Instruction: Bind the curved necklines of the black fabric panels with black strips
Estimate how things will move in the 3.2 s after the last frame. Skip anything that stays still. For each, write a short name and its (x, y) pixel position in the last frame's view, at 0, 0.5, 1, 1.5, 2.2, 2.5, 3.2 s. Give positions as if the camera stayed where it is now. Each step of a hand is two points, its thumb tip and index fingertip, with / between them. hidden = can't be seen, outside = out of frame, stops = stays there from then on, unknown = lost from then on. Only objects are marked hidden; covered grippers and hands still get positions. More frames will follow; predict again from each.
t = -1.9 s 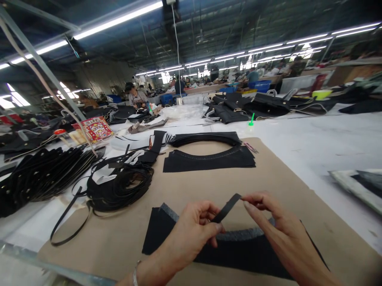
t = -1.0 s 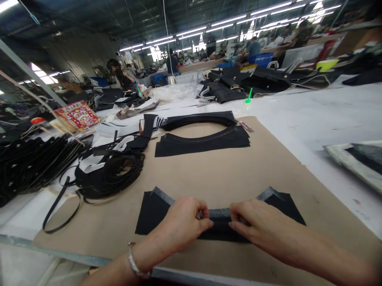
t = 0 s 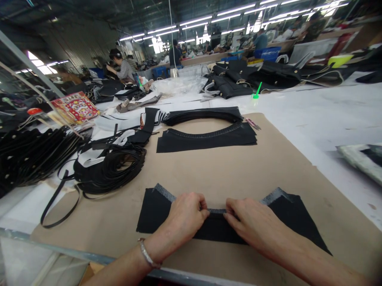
black fabric strip: (217, 216) (216, 216) (216, 217) (225, 219) (231, 218) stops
left hand: (206, 213)/(206, 214) (206, 213)/(206, 214) (203, 213)/(202, 205) (214, 228)/(230, 218) (213, 228)/(230, 216) (216, 227)/(231, 218) (219, 229)/(232, 218)
right hand: (230, 211)/(233, 221) (230, 211)/(232, 220) (228, 214)/(229, 208) (235, 218)/(225, 207) (268, 208)/(276, 212) (266, 210)/(271, 210) (275, 209)/(283, 212)

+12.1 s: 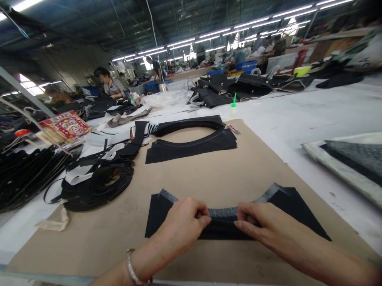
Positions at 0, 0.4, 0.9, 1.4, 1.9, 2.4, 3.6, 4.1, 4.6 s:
black fabric strip: (223, 223) (217, 217) (217, 218) (214, 220) (219, 218) (223, 217) (226, 217) stops
left hand: (207, 219)/(209, 225) (202, 213)/(205, 216) (202, 215)/(204, 217) (200, 215)/(203, 218) (205, 214)/(207, 218) (211, 213)/(212, 217) stops
right hand: (240, 221)/(248, 231) (233, 211)/(236, 222) (233, 215)/(236, 224) (231, 215)/(235, 225) (235, 213)/(239, 223) (237, 212)/(242, 220) (242, 211)/(246, 219) (242, 208)/(245, 218) (243, 209)/(244, 214)

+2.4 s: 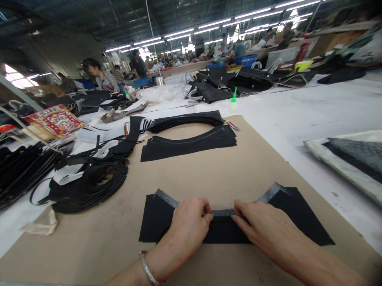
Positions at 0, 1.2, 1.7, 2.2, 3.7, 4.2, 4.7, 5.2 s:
black fabric strip: (222, 219) (225, 219) (226, 218) (225, 217) (241, 214) (242, 215) (240, 216) (232, 216)
left hand: (209, 215)/(210, 220) (212, 215)/(210, 218) (212, 215)/(211, 218) (211, 214)/(210, 219) (229, 225)/(244, 215) (230, 224)/(246, 216) (230, 222)/(245, 217) (236, 230)/(243, 216)
right hand: (237, 214)/(242, 222) (242, 213)/(245, 221) (241, 210)/(245, 220) (243, 211)/(243, 216) (267, 203)/(270, 207) (270, 203)/(275, 199) (281, 196)/(280, 197) (277, 193)/(277, 194)

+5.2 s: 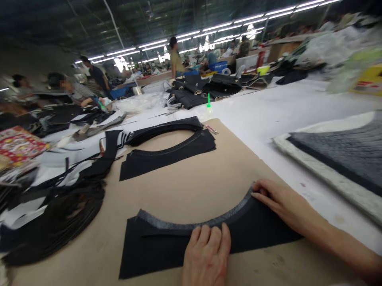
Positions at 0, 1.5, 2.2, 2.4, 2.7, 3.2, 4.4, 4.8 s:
black fabric strip: (217, 226) (202, 231) (201, 229) (201, 228) (200, 229) (201, 231) (194, 231) (198, 230)
left hand: (220, 243)/(226, 225) (164, 231)/(170, 230) (155, 227)/(160, 225) (151, 225)/(156, 223) (153, 225)/(156, 223) (148, 223)/(149, 218) (131, 233)/(145, 220) (129, 221)/(141, 214)
right hand: (253, 193)/(254, 193) (229, 242)/(201, 236) (205, 251)/(178, 240) (204, 249)/(179, 239) (203, 249)/(179, 241) (181, 249)/(161, 235) (178, 244)/(161, 236) (168, 234)/(155, 227)

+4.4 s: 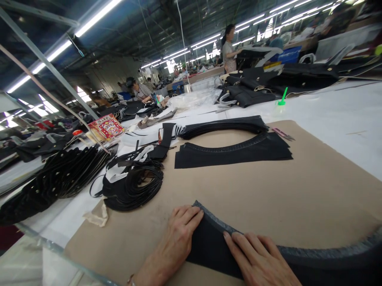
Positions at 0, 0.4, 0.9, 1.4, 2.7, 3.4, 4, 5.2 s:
black fabric strip: (275, 254) (284, 256) (276, 256) (274, 256) (270, 255) (264, 254) (272, 257) (288, 261)
black fabric panel with gray curved neckline: (275, 272) (275, 272) (276, 272) (275, 273) (270, 270) (267, 267) (276, 274) (292, 283)
left hand: (193, 221)/(206, 214) (192, 209)/(203, 206) (195, 211)/(202, 212) (196, 209)/(205, 216) (184, 220)/(197, 217) (180, 224)/(195, 217) (175, 224)/(193, 218) (208, 234)/(224, 232)
right hand: (247, 257)/(226, 238) (235, 240)/(221, 226) (212, 221)/(208, 217) (215, 223)/(207, 222) (220, 234)/(201, 218) (212, 231)/(195, 212) (215, 231)/(197, 205) (235, 241)/(228, 243)

